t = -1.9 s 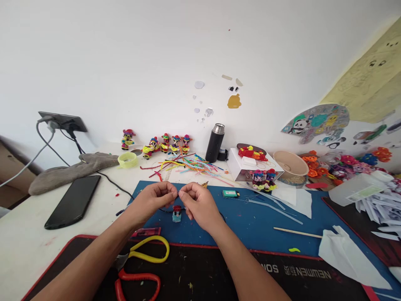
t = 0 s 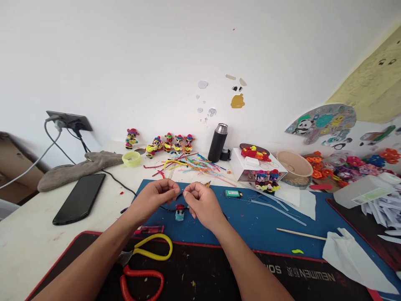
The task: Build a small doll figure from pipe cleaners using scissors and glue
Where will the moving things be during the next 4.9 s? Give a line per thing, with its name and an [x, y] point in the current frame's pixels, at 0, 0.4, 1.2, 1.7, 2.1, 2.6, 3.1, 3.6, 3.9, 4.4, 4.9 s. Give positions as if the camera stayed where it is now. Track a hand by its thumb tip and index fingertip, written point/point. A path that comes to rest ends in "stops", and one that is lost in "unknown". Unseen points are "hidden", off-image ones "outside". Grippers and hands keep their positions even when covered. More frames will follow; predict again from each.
left hand: [183, 192]/[179, 194] [183, 193]/[180, 196] [181, 196]/[179, 200] [183, 192]/[181, 196] [183, 193]/[180, 197] [182, 192]/[177, 194] [182, 190]/[176, 194] [184, 193]/[180, 196] [184, 191]/[180, 196] [184, 192]/[179, 198] [183, 198]/[176, 204]
right hand: [183, 193]/[185, 196] [181, 195]/[183, 197] [181, 196]/[183, 198] [182, 193]/[184, 196] [181, 195]/[183, 196] [182, 191]/[184, 195] [182, 191]/[183, 194] [182, 193]/[183, 196] [182, 192]/[184, 196] [181, 194]/[183, 198] [177, 200]/[180, 202]

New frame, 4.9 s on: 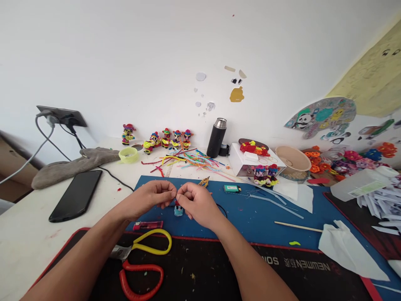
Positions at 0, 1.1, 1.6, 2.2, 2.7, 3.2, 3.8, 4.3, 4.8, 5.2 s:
left hand: [181, 193]/[174, 199] [182, 189]/[177, 191] [182, 190]/[177, 195] [183, 193]/[179, 194] [181, 188]/[177, 193] [182, 192]/[177, 196] [180, 188]/[174, 194] stops
right hand: [176, 196]/[178, 198] [178, 189]/[180, 193] [179, 189]/[181, 192] [181, 187]/[182, 192] [179, 189]/[181, 193] [178, 188]/[181, 192] [178, 189]/[179, 190] stops

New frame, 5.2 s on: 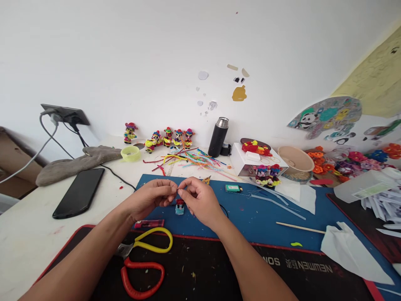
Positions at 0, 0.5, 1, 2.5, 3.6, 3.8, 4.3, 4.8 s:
left hand: [180, 190]/[174, 196] [180, 193]/[176, 196] [181, 186]/[177, 190] stops
right hand: [179, 191]/[179, 192] [179, 192]/[179, 192] [179, 187]/[182, 189] [183, 185]/[185, 187] stops

